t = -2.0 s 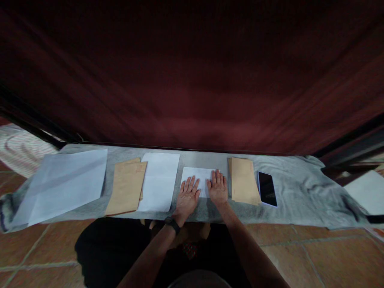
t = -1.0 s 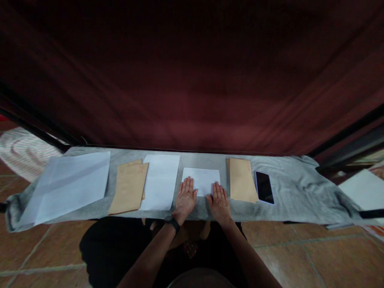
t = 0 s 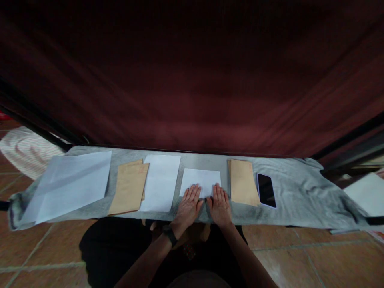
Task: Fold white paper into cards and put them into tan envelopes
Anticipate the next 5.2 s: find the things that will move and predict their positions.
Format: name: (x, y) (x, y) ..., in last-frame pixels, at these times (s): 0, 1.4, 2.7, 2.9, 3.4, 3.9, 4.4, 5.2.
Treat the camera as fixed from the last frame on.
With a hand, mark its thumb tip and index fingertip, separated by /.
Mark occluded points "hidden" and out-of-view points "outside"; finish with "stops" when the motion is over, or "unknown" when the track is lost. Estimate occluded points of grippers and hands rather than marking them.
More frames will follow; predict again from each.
folded white paper: (201, 182) (201, 184) (203, 184) (203, 185) (203, 180) (203, 188) (203, 191) (202, 192)
left hand: (201, 200)/(201, 188) (197, 205)/(198, 192) (196, 181)/(195, 172) (195, 177)/(196, 169) (195, 172)/(195, 169) (186, 196)/(193, 194) (199, 197)/(203, 186) (193, 187)/(189, 175)
right hand: (210, 199)/(214, 186) (208, 185)/(209, 175) (211, 177)/(210, 172) (211, 176)/(210, 170) (211, 169)/(210, 168) (217, 200)/(210, 200) (210, 194)/(206, 185) (209, 188)/(217, 178)

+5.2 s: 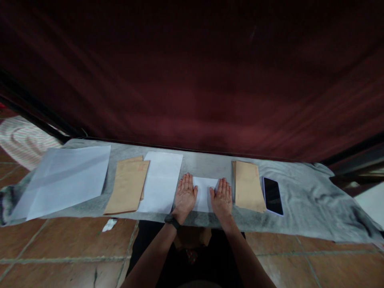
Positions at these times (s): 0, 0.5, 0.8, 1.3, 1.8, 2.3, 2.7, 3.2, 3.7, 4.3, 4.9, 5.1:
left hand: (195, 188)/(191, 175) (203, 196)/(204, 184) (201, 195)/(204, 183) (198, 191)/(194, 180) (201, 204)/(200, 190) (199, 207)/(197, 192) (198, 211)/(196, 196) (205, 204)/(204, 190) (205, 192)/(202, 179) (203, 193)/(205, 181) (205, 193)/(200, 178) (204, 193)/(198, 179)
right hand: (212, 190)/(221, 180) (213, 190)/(221, 179) (205, 192)/(205, 182) (211, 192)/(217, 181) (210, 195)/(214, 183) (209, 205)/(212, 192) (211, 210)/(215, 196) (215, 217)/(216, 203) (215, 217)/(215, 203) (206, 193)/(207, 184) (211, 191)/(217, 180) (211, 191)/(218, 180)

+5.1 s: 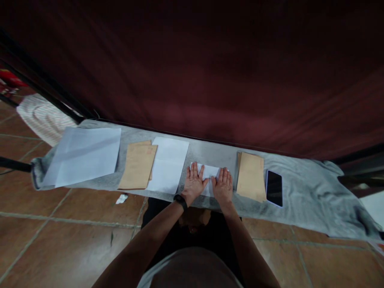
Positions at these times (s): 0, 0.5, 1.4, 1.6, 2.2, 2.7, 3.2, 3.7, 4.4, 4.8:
left hand: (207, 180)/(203, 166) (205, 186)/(204, 174) (199, 196)/(199, 182) (197, 195)/(196, 181) (204, 177)/(203, 166) (198, 192)/(198, 179) (196, 192)/(196, 179) (208, 191)/(208, 180) (206, 179)/(205, 168) (204, 167)/(202, 158)
right hand: (213, 178)/(222, 169) (214, 178)/(222, 169) (214, 198)/(219, 185) (216, 200)/(222, 186) (214, 178)/(216, 168) (221, 170)/(217, 171) unknown

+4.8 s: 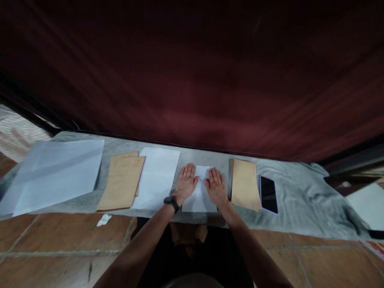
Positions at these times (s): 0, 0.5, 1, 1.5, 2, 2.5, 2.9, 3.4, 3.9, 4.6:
folded white paper: (200, 188) (200, 187) (200, 188) (200, 189) (200, 187) (209, 186) (200, 184) (200, 186) stops
left hand: (197, 177)/(194, 167) (199, 203)/(197, 189) (198, 214)/(197, 198) (193, 216)/(193, 202) (186, 210)/(194, 200) (196, 193)/(198, 190) (190, 163)/(191, 162) (203, 193)/(206, 183) (210, 183)/(212, 174) (200, 216)/(202, 202)
right hand: (206, 182)/(208, 172) (204, 200)/(205, 186) (208, 207)/(211, 192) (209, 214)/(211, 198) (216, 199)/(213, 190) (222, 197)/(221, 185) (216, 198)/(215, 191) (212, 199)/(211, 196) (214, 201)/(214, 194) (214, 202)/(214, 195)

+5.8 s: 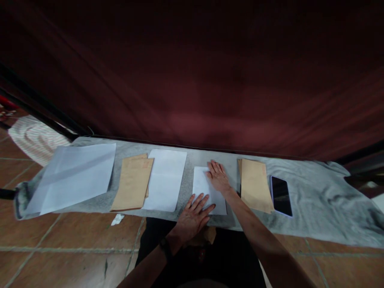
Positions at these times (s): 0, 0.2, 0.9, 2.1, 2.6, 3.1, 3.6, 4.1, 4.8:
left hand: (209, 218)/(215, 207) (209, 218)/(213, 206) (220, 197)/(220, 184) (209, 214)/(209, 199) (216, 187)/(216, 177) (205, 212)/(209, 198) (196, 212)/(209, 204) (194, 213)/(207, 203) (195, 212)/(205, 203)
right hand: (207, 174)/(208, 165) (207, 192)/(208, 179) (215, 212)/(218, 198) (216, 218)/(217, 203) (216, 219)/(218, 203) (216, 219)/(218, 203) (216, 219)/(214, 205) (216, 202)/(212, 192) (199, 183)/(194, 174)

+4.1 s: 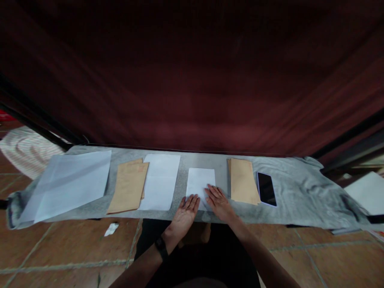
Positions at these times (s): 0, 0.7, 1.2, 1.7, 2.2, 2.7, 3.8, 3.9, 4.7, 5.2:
left hand: (189, 210)/(201, 200) (190, 210)/(199, 201) (188, 210)/(198, 201) (187, 217)/(197, 206) (181, 214)/(195, 203) (189, 204)/(190, 203) (190, 185)/(189, 186) (190, 185)/(188, 185) (191, 183)/(189, 183) (190, 182)/(188, 182)
right hand: (209, 199)/(205, 190) (193, 183)/(188, 175) (203, 179)/(198, 172) (224, 216)/(209, 202) (223, 216)/(210, 206) (218, 205)/(215, 206) (216, 188)/(218, 190) (215, 187)/(218, 188) (204, 192)/(205, 181) (202, 192)/(205, 181)

